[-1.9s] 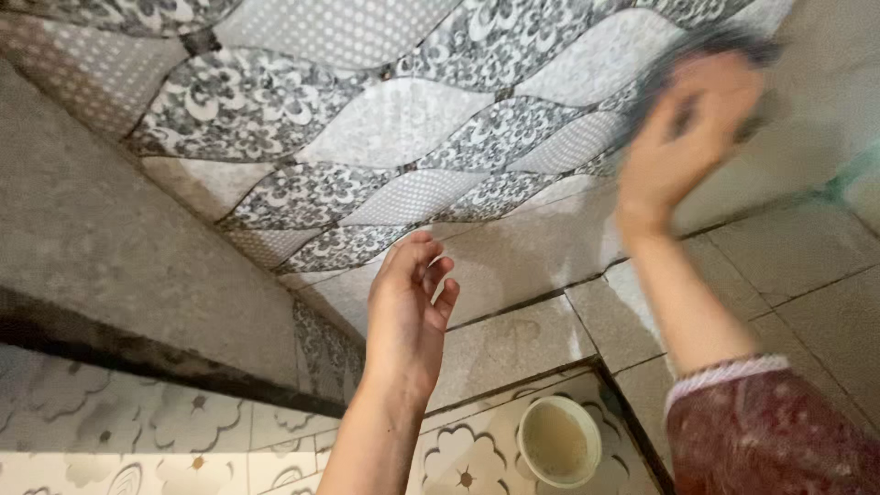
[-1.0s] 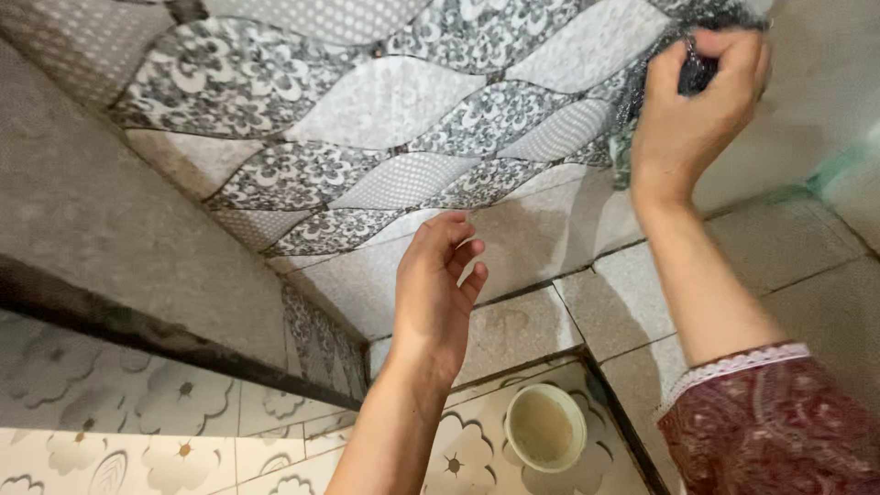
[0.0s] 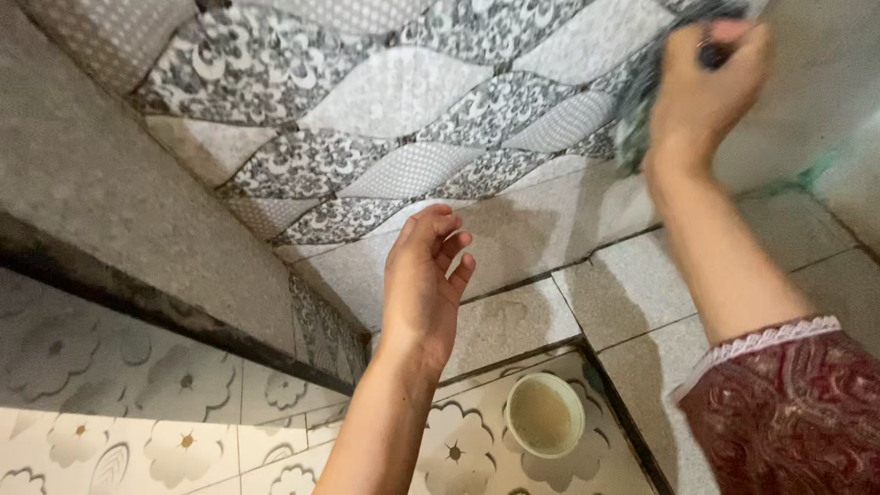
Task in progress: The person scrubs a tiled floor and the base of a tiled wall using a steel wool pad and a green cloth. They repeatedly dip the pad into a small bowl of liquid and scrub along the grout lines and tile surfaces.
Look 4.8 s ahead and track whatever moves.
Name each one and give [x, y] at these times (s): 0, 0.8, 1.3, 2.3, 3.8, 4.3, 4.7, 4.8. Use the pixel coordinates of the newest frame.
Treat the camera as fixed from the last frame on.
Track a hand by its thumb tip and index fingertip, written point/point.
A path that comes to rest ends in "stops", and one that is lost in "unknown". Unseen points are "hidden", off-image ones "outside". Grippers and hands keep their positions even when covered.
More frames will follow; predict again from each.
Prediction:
steel wool pad: [683, 52] [702, 52] [647, 89] [763, 38] [693, 99] [707, 93] [703, 85] [714, 90]
green cloth: [631, 142] [638, 147] [599, 180] [699, 129] [665, 186] [681, 177] [678, 169] [681, 167]
left hand: [443, 224]/[448, 216] [476, 211]/[479, 202] [489, 214]/[497, 207] [458, 216]/[466, 205] [499, 218]/[508, 208] [497, 222]/[507, 214] [508, 223]/[515, 214] [507, 224]/[513, 216]
right hand: [674, 47]/[694, 54] [699, 47]/[724, 49] [657, 93]/[673, 86] [768, 33]/[774, 32] [712, 91]/[713, 88] [721, 82]/[723, 87] [711, 89]/[742, 75] [729, 72]/[743, 70]

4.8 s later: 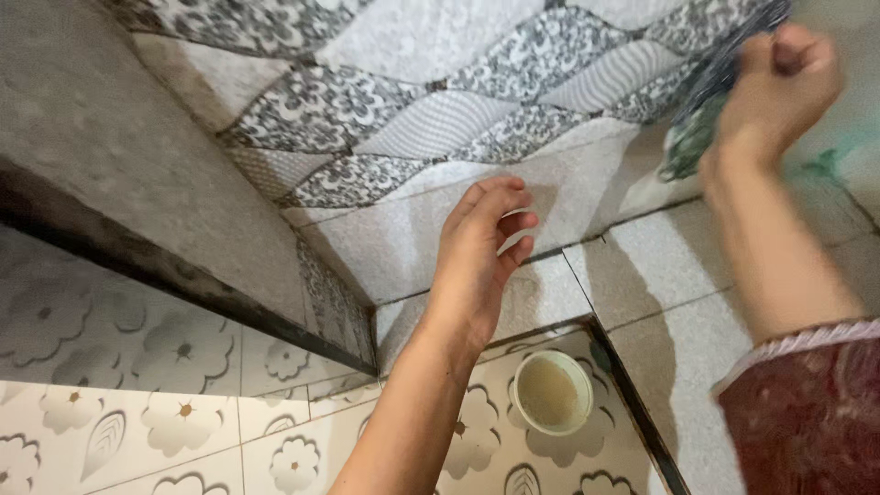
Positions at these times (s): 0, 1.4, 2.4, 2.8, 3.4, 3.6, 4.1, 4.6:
steel wool pad: [732, 58] [637, 81] [629, 79] [622, 104] [613, 90] [611, 90] [627, 90] [641, 108]
green cloth: [689, 142] [612, 170] [564, 146] [586, 165] [560, 186] [565, 180] [593, 184] [596, 226]
left hand: [510, 195]/[517, 186] [506, 196]/[513, 187] [464, 154]/[465, 139] [421, 168]/[426, 158] [430, 160]/[435, 151] [430, 163]/[432, 153] [413, 164]/[417, 151] [435, 161]/[437, 151]
right hand: [749, 38]/[765, 36] [654, 75]/[661, 73] [676, 65]/[697, 47] [651, 83]/[680, 57] [624, 77]/[667, 48] [618, 76]/[666, 46] [640, 87]/[673, 55] [641, 101]/[694, 69]

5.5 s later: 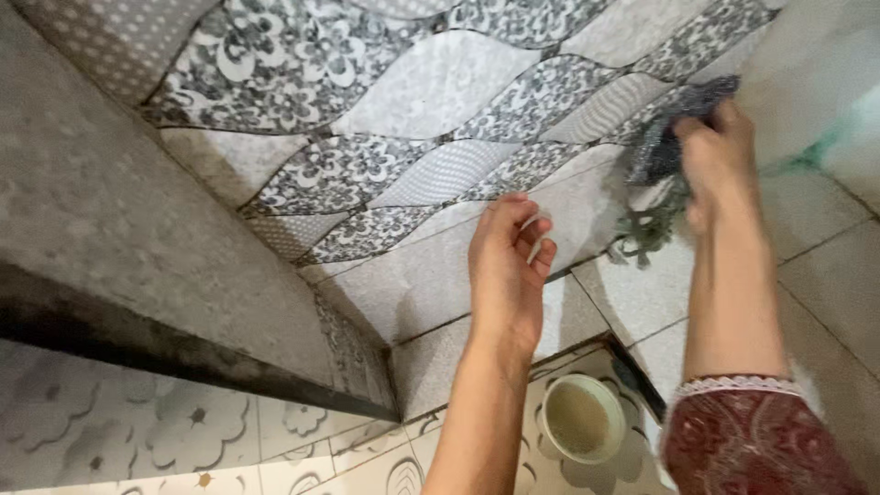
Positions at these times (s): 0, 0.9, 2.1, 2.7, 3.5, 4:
steel wool pad: [674, 127] [668, 124] [666, 129] [666, 115] [607, 150] [593, 158]
green cloth: [646, 227] [647, 233] [645, 239] [620, 242] [561, 263] [558, 279]
right hand: [677, 124]/[704, 103] [680, 119]/[698, 96] [678, 127]/[706, 92] [674, 112]/[681, 89] [611, 142]/[628, 131] [602, 143]/[614, 137]

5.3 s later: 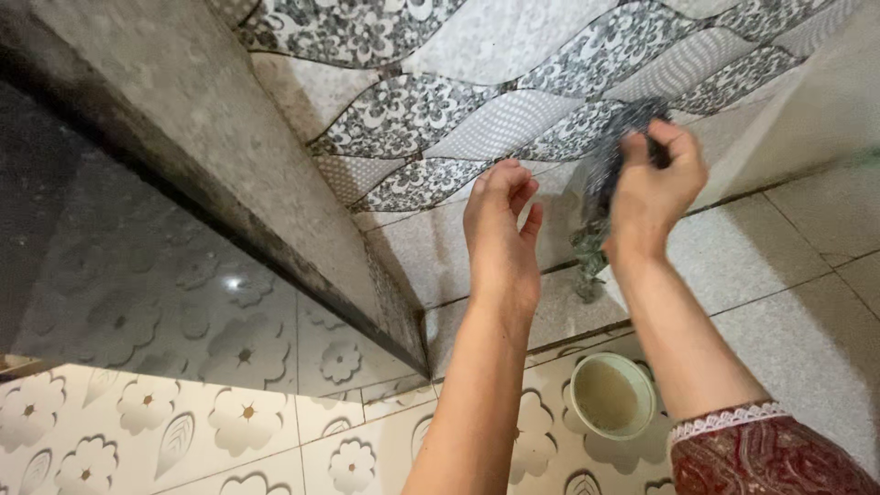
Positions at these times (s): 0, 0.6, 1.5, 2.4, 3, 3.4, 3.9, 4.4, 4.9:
steel wool pad: [622, 148] [630, 139] [489, 174] [420, 203] [446, 187] [381, 178] [365, 181] [375, 184] [376, 194]
green cloth: [590, 258] [584, 277] [570, 168] [486, 189] [521, 172] [471, 166] [430, 167] [443, 174] [444, 167]
left hand: [514, 173]/[516, 159] [527, 200]/[530, 190] [461, 217]/[479, 201] [484, 249]/[472, 226] [461, 236]/[485, 208] [441, 236]/[460, 212] [425, 235]/[443, 214] [422, 239]/[437, 217] [421, 243]/[422, 218]
right hand: [636, 133]/[649, 123] [624, 138]/[638, 131] [490, 192]/[481, 184] [422, 218]/[410, 214] [449, 199]/[442, 195] [393, 194]/[384, 180] [357, 214]/[352, 201] [367, 207]/[367, 199] [369, 206]/[367, 198]

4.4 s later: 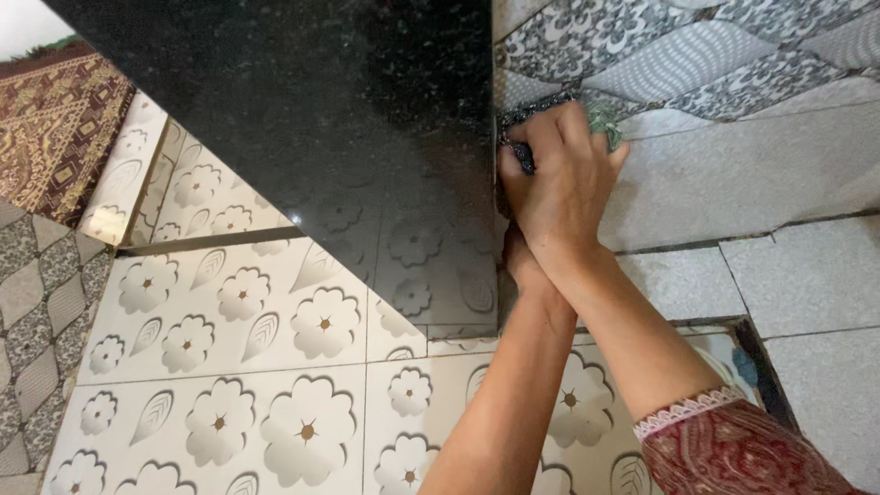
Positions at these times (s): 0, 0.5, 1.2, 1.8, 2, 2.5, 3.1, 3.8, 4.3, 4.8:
steel wool pad: [529, 127] [526, 138] [540, 79] [539, 98] [524, 97] [620, 62] [537, 109] [646, 84] [656, 111] [653, 134]
green cloth: [602, 127] [607, 119] [627, 78] [626, 90] [616, 91] [732, 71] [628, 105] [746, 95] [741, 127] [725, 145]
left hand: [532, 200]/[552, 182] [528, 205]/[535, 180] [551, 181]/[560, 193] [547, 183]/[558, 185] [540, 188]/[548, 189] [548, 200]/[558, 192] [548, 188]/[576, 168] [551, 208]/[557, 207] [574, 206]/[581, 198] [584, 203]/[587, 198]
right hand: [512, 149]/[520, 139] [514, 149]/[519, 139] [529, 109]/[523, 97] [525, 122]/[524, 114] [508, 110]/[507, 92] [613, 96]/[613, 61] [545, 129]/[528, 115] [635, 113]/[626, 104] [654, 115]/[645, 108] [655, 137]/[650, 128]

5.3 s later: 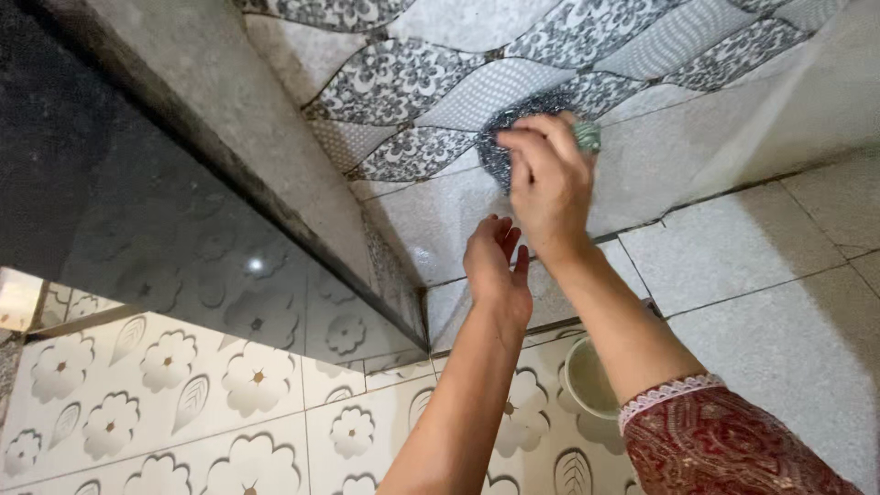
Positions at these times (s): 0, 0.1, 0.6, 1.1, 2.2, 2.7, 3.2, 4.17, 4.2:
steel wool pad: [520, 132] [592, 96] [577, 145] [487, 201] [567, 121] [597, 131] [556, 116] [480, 182] [476, 196]
green cloth: [586, 136] [547, 232] [583, 257] [549, 280] [547, 289] stops
left hand: [491, 222]/[495, 214] [485, 220]/[490, 214] [519, 194]/[525, 187] [467, 223]/[469, 223] [514, 234]/[518, 236] [530, 231]/[534, 222] [516, 231]/[523, 227] [490, 249]/[510, 244] [488, 248]/[509, 244]
right hand: [520, 151]/[509, 141] [578, 114]/[582, 89] [574, 137]/[577, 118] [550, 224]/[550, 216] [534, 164]/[564, 138] [590, 171]/[588, 149] [564, 139]/[541, 132] [484, 229]/[474, 221] [483, 236]/[473, 226]

